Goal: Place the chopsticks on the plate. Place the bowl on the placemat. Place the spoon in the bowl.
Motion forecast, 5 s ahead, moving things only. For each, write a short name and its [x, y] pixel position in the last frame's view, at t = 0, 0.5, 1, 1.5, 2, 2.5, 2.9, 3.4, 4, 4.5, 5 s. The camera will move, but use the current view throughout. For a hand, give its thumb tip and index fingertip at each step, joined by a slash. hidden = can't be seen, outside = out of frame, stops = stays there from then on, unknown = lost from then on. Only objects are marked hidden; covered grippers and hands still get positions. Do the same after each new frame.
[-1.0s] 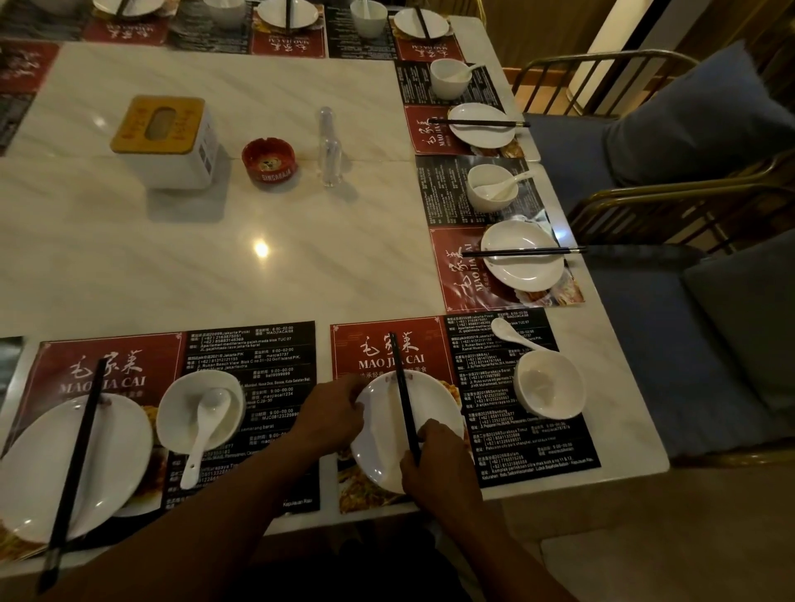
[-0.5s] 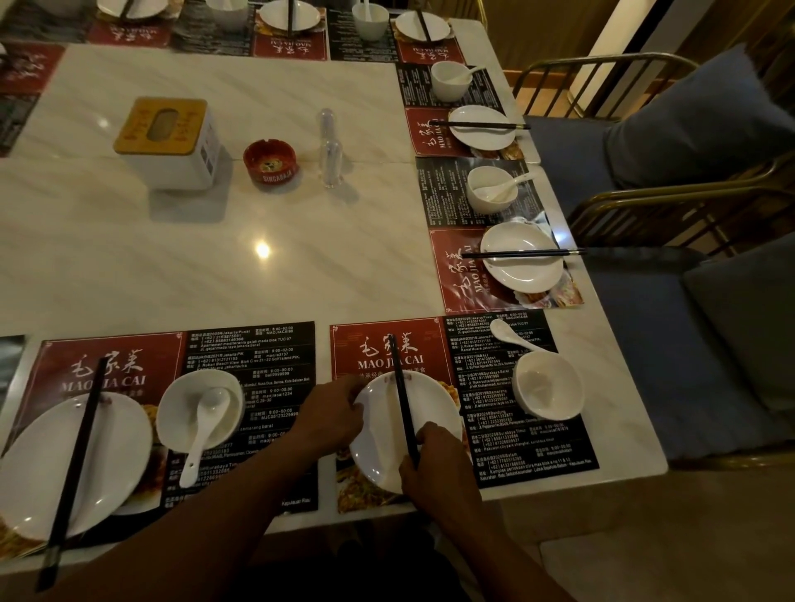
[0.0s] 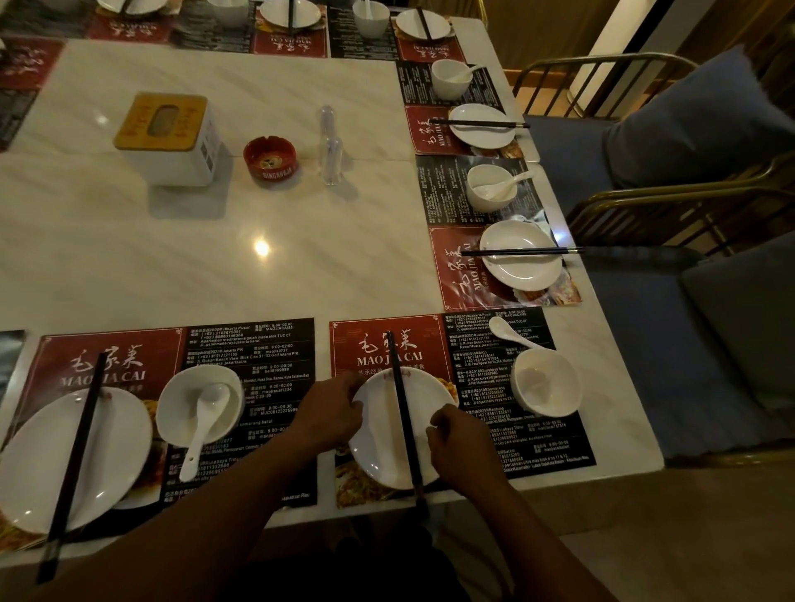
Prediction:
small white bowl: [545, 382] [545, 382] [545, 382] [545, 382] [545, 382] [540, 384] [500, 385] stops
white ceramic soup spoon: [511, 333] [511, 333] [511, 333] [511, 333] [511, 333] [511, 333] [511, 333] [511, 333] [511, 350] [534, 390] [511, 399]
left hand: [362, 398]/[365, 375] [361, 399]/[364, 374] [361, 398]/[364, 373] [359, 401]/[366, 377] [360, 393]/[366, 375] [486, 369]/[486, 354] [477, 390]/[482, 371] [476, 402]/[489, 371] [439, 396]/[449, 364] [439, 391]/[452, 362] [447, 393]/[458, 364]
right hand: [429, 426]/[432, 421] [402, 452]/[411, 430] [404, 451]/[412, 431] [421, 433]/[431, 421] [473, 414]/[473, 406] [567, 377]/[559, 365] [524, 374]/[510, 363] [522, 369]/[513, 364] [542, 371]/[542, 373] [554, 411]/[552, 416] [528, 416]/[530, 422]

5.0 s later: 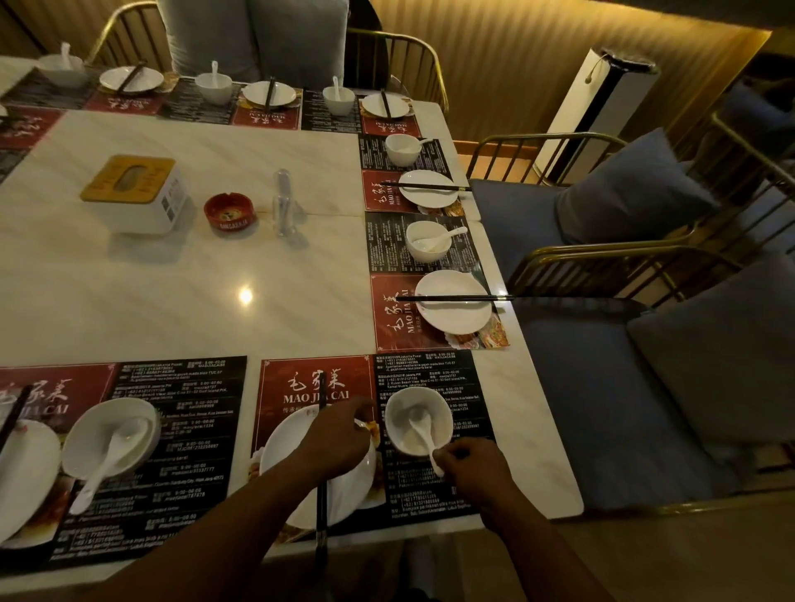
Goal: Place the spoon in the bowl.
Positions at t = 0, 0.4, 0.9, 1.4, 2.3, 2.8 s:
left hand: [360, 429]/[376, 402] [371, 426]/[381, 402] [397, 426]/[395, 407] [401, 422]/[398, 404] [411, 423]/[401, 403] [386, 431]/[377, 409]
right hand: [436, 453]/[437, 459] [430, 455]/[434, 459] [445, 423]/[443, 405] [422, 454]/[444, 418] [452, 430]/[450, 423] [461, 429]/[462, 426]

